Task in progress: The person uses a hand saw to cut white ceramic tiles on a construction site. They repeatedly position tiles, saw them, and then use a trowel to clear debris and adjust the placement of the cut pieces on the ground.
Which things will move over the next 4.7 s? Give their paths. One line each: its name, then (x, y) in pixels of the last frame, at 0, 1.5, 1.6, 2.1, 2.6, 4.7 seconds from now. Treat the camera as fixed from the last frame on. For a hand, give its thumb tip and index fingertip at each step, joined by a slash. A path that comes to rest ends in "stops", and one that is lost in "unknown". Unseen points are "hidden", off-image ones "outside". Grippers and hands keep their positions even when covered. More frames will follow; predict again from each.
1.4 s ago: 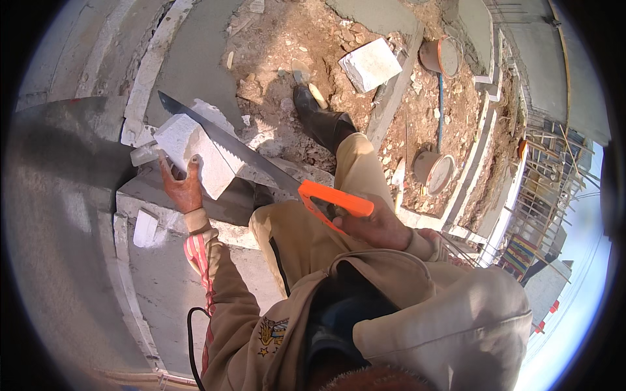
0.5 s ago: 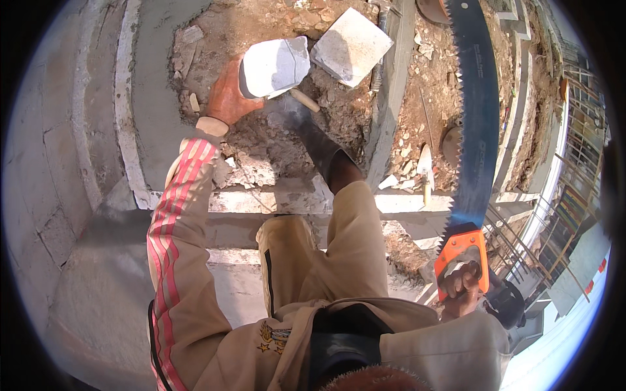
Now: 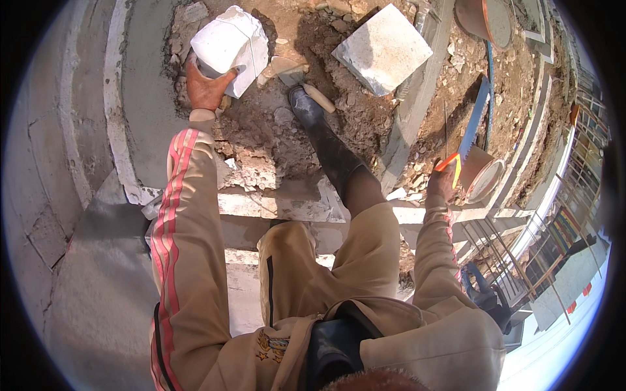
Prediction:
hand saw with orange handle: (469, 132) (431, 115) stops
thick white block: (231, 49) (236, 79) (227, 84) (230, 73) (231, 70) (265, 202)
claw hammer: (409, 18) (409, 18) (409, 18) (428, 31) (313, 7) (432, 100)
left hand: (230, 75)/(197, 59) (213, 88)/(222, 84) (213, 88)/(223, 84) (217, 80)/(215, 85) (213, 76)/(218, 82) (255, 219)/(254, 205)
right hand: (431, 161)/(446, 156) (403, 70)/(413, 66) (412, 69)/(423, 65) (417, 76)/(417, 76) (275, 86)/(284, 90) (228, 78)/(255, 53)

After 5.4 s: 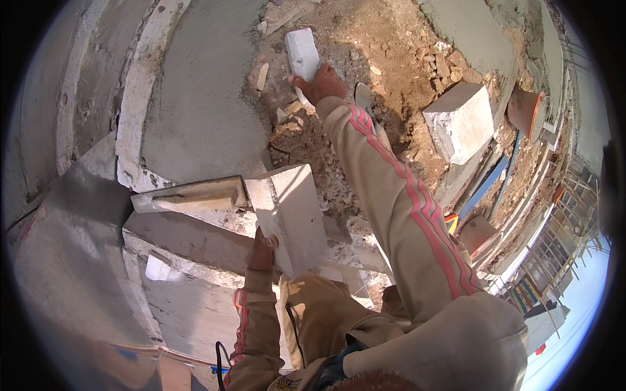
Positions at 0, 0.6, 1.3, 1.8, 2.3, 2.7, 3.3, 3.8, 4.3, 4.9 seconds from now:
thick white block: (289, 219) (378, 157) (377, 125) (395, 116) (392, 109) (505, 190) (485, 194) stops
thin white block piece: (303, 57) (303, 66) (303, 66) (303, 66) (303, 66) (303, 66) (284, 63) (275, 58) (278, 113) (263, 271)
left hand: (270, 233)/(269, 217) (350, 167)/(339, 146) (346, 131)/(348, 146) (325, 131)/(318, 122) (305, 125)/(297, 112) (305, 98)/(285, 85) (300, 68)/(263, 59) (288, 61)/(253, 54) (266, 120)/(262, 112) (276, 282)/(247, 252)
right hand: (294, 77)/(331, 62) (378, 164)/(381, 147) (372, 138)/(412, 114) (391, 126)/(421, 105) (396, 141)/(434, 98) (495, 198)/(521, 197) (479, 196)/(494, 199) (440, 244)/(442, 242) (426, 257)/(433, 256) (449, 228)/(453, 221)

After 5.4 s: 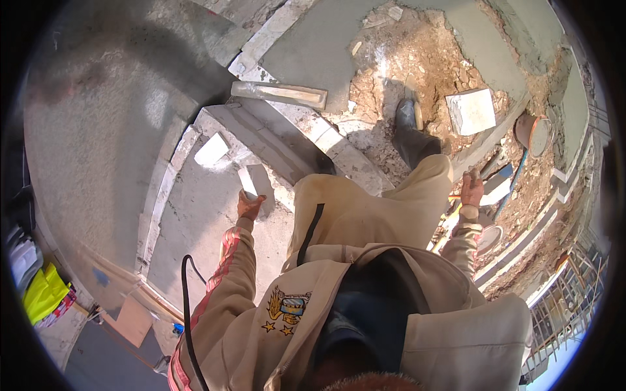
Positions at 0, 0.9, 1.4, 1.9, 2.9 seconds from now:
hand saw with orange handle: (492, 184) (492, 184) (492, 184) (492, 184) (493, 212)
thin white block piece: (256, 186) (264, 117) (261, 151) (243, 150) (261, 145)
left hand: (268, 195)/(250, 187) (266, 134)/(253, 105) (253, 165)/(245, 145) (239, 163)/(234, 144) (254, 161)/(248, 139)
right hand: (466, 176)/(470, 171) (388, 246)/(390, 245) (399, 230)/(400, 229) (406, 205)/(408, 205) (462, 218)/(465, 225)

